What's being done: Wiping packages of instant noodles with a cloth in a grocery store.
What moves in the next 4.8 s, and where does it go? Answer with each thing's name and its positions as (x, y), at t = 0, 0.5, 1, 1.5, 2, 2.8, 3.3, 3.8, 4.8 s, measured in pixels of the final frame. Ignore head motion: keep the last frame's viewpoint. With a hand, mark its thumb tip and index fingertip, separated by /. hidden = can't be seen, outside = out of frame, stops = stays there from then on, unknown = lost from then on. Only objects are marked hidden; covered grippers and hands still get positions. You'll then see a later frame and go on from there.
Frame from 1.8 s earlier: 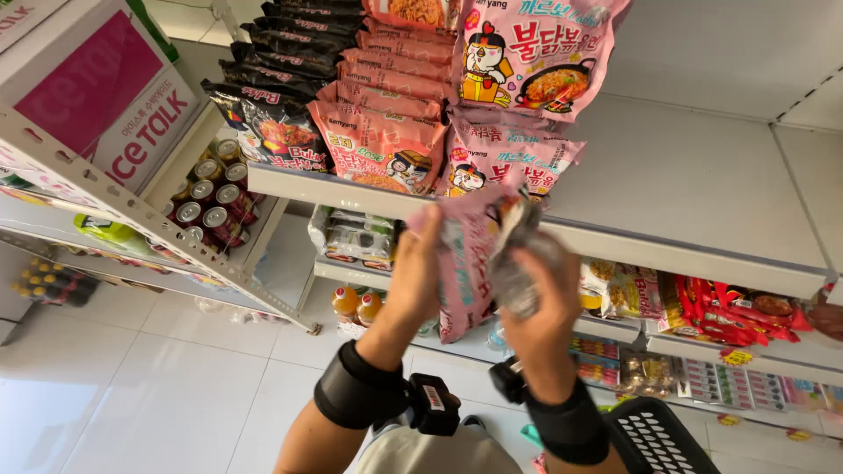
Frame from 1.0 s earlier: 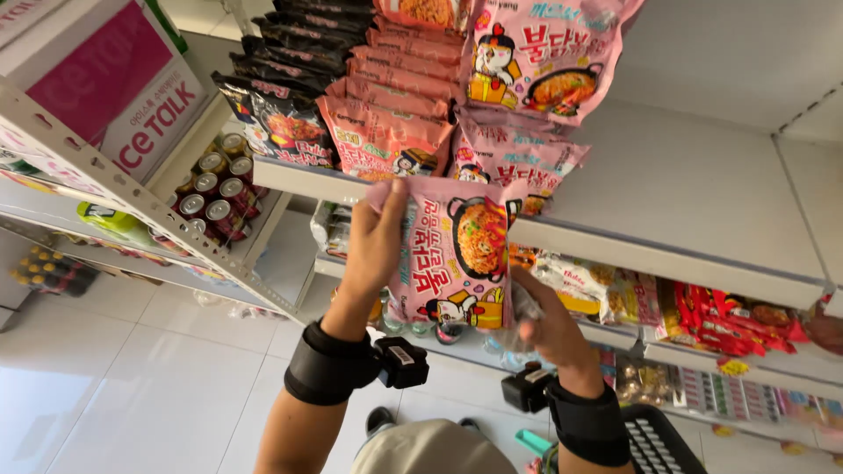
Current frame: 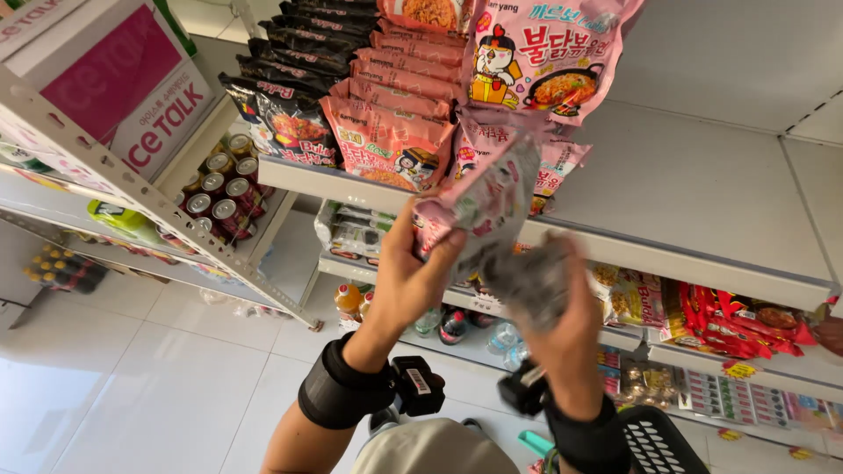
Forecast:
pink Buldak noodle packet: (485, 208) (463, 232) (477, 242) (472, 223) (475, 216) (433, 182) (446, 204) (466, 217) (462, 226)
grey striped cloth: (529, 283) (461, 295) (518, 234) (490, 230) (458, 283) (481, 233) (553, 234) (574, 237) (658, 176)
left hand: (461, 238)/(449, 199) (432, 229)/(442, 204) (460, 216)/(485, 219) (454, 204)/(487, 209) (425, 177)/(468, 162) (350, 154)/(405, 124) (362, 181)/(404, 154) (376, 197)/(421, 177) (381, 200)/(418, 192)
right hand: (511, 292)/(566, 236) (448, 312)/(465, 279) (499, 252)/(532, 210) (469, 266)/(482, 216) (459, 298)/(447, 257) (477, 273)/(466, 236) (516, 253)/(556, 220) (547, 263)/(580, 219) (624, 212)/(657, 166)

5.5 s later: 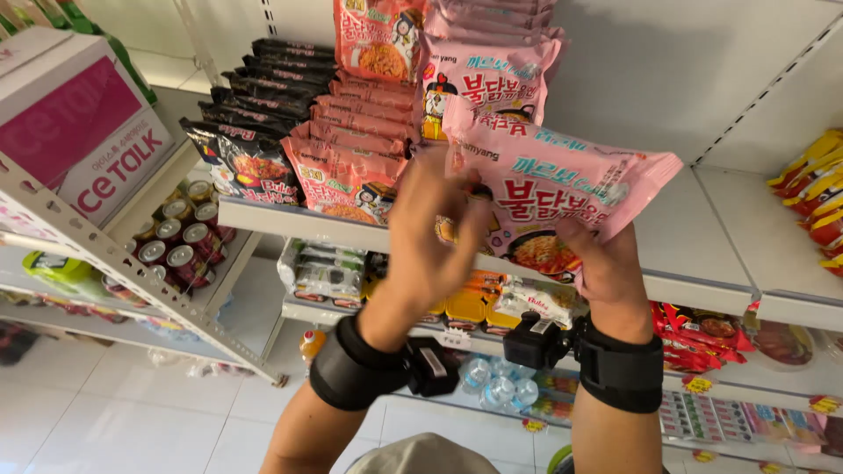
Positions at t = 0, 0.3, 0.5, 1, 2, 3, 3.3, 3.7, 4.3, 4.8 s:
pink Buldak noodle packet: (551, 200) (516, 128) (503, 107) (489, 91) (479, 94) (477, 112) stops
grey striped cloth: (583, 223) (573, 235) (573, 235) (573, 235) (573, 235) (573, 235) (571, 200) (576, 213) (697, 386) outside
left hand: (479, 204)/(474, 178) (479, 113)/(447, 92) (467, 82)/(429, 81) (467, 53)/outside (451, 107)/(474, 29) (443, 121)/(438, 60) (454, 187)/(457, 166) (504, 244)/(513, 238) (705, 402)/(708, 364) outside
right hand: (558, 224)/(575, 167) (542, 149)/(559, 109) (536, 112)/(566, 76) (517, 92)/(570, 8) (490, 105)/(506, 43) (533, 127)/(598, 61) (565, 203)/(610, 170) (610, 225)/(616, 220) (718, 425)/(697, 394) outside

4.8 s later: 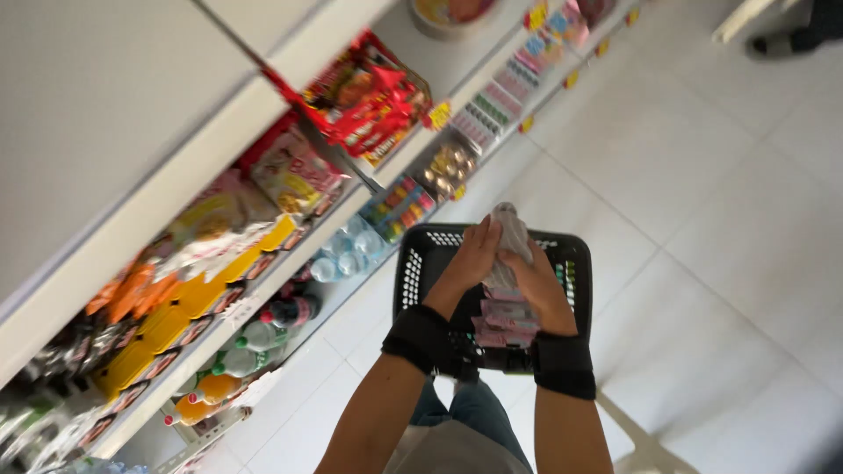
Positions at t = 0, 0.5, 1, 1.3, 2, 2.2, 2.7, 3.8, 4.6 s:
pink Buldak noodle packet: hidden (520, 292) (512, 294) (485, 285) (196, 352) (96, 420) outside outside outside
grey striped cloth: (508, 244) (548, 297) (544, 307) (527, 304) (277, 329) (164, 394) outside outside outside
left hand: (507, 239)/(498, 213) (502, 282)/(495, 283) (496, 273)/(491, 277) (469, 264)/(475, 272) (176, 404)/(170, 345) (68, 466)/(49, 425) outside outside outside
right hand: (508, 251)/(511, 230) (551, 277)/(546, 282) (544, 284)/(544, 289) (527, 293)/(523, 296) (272, 338)/(241, 284) (164, 400)/(146, 342) outside outside outside

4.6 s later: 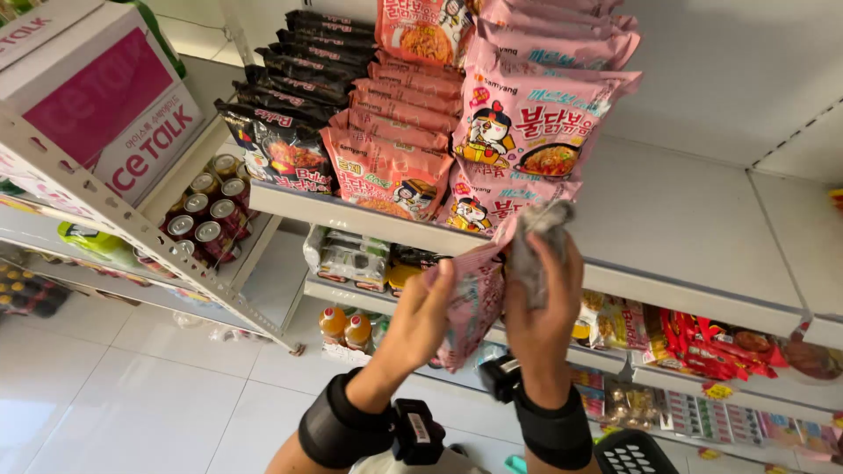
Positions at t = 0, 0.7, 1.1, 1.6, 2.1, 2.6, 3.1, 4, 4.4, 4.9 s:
pink Buldak noodle packet: (474, 296) (460, 246) (466, 241) (442, 275) (501, 267) (467, 245) (444, 227) (462, 231) (471, 247) (467, 248)
grey striped cloth: (537, 250) (454, 311) (442, 329) (522, 282) (501, 354) (470, 319) (438, 309) (454, 311) (465, 311) (450, 321)
left hand: (443, 265)/(459, 283) (406, 220)/(436, 244) (389, 220)/(418, 231) (360, 208)/(394, 209) (459, 227)/(447, 197) (462, 315)/(442, 238) (407, 239)/(435, 225) (413, 228)/(439, 223) (417, 241)/(439, 224) (420, 242)/(440, 227)
right hand: (517, 280)/(528, 240) (463, 341)/(458, 315) (438, 357)/(434, 332) (524, 289)/(537, 256) (480, 330)/(496, 280) (458, 341)/(506, 309) (441, 332)/(442, 292) (455, 337)/(447, 318) (461, 333)/(455, 312) (459, 340)/(464, 312)

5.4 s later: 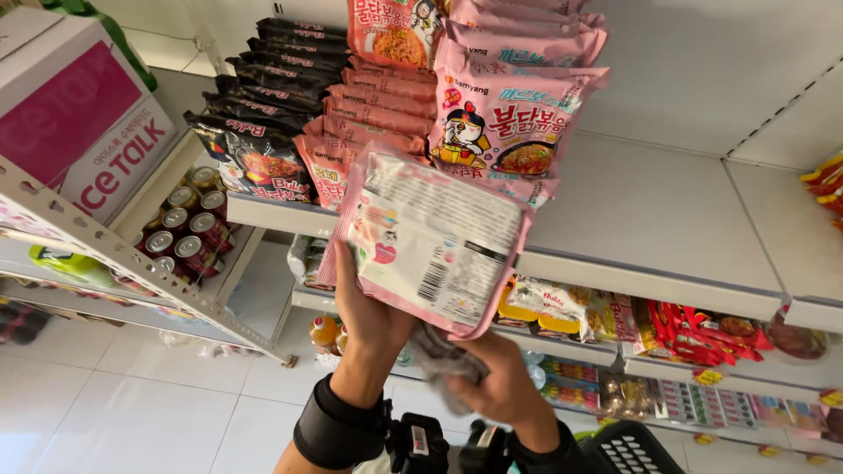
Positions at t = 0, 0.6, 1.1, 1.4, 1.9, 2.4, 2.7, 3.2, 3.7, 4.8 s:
pink Buldak noodle packet: (432, 241) (560, 239) (625, 125) outside outside outside (642, 72) (601, 138) (503, 102) (662, 126)
grey striped cloth: (445, 362) (603, 200) stops
left hand: (337, 241)/(376, 207) (538, 298)/(555, 269) (602, 91)/outside outside outside outside (616, 42)/outside (570, 109)/(557, 71) (472, 98)/(445, 25) (638, 111)/(640, 48)
right hand: (453, 366)/(457, 325) (637, 301)/(587, 237) (656, 149)/(689, 62) outside outside outside (751, 44)/outside (635, 162)/(643, 115) (530, 98)/(548, 64) (686, 132)/(695, 104)

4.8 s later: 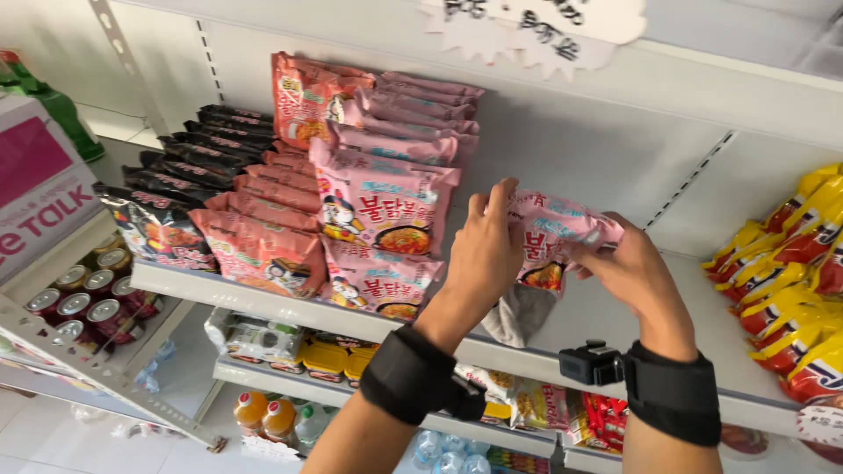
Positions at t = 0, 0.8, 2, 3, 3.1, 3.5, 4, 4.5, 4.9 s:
pink Buldak noodle packet: (547, 240) (553, 215) (540, 210) (531, 203) (536, 205) (540, 190) stops
grey striped cloth: (520, 313) (520, 313) (520, 313) (520, 313) (520, 313) (520, 313) (520, 280) (663, 420) outside
left hand: (518, 227)/(510, 178) (503, 156)/(498, 150) (502, 171)/(495, 164) (500, 161)/(494, 160) (505, 159)/(499, 157) (511, 186)/(504, 188) (495, 262)/(486, 269) (719, 415)/(698, 394) outside
right hand: (568, 246)/(576, 222) (527, 185)/(533, 161) (518, 179)/(533, 167) (522, 166)/(542, 187) (524, 165)/(542, 184) (552, 175)/(553, 174) (492, 317)/(502, 276) (696, 459)/(693, 418) outside

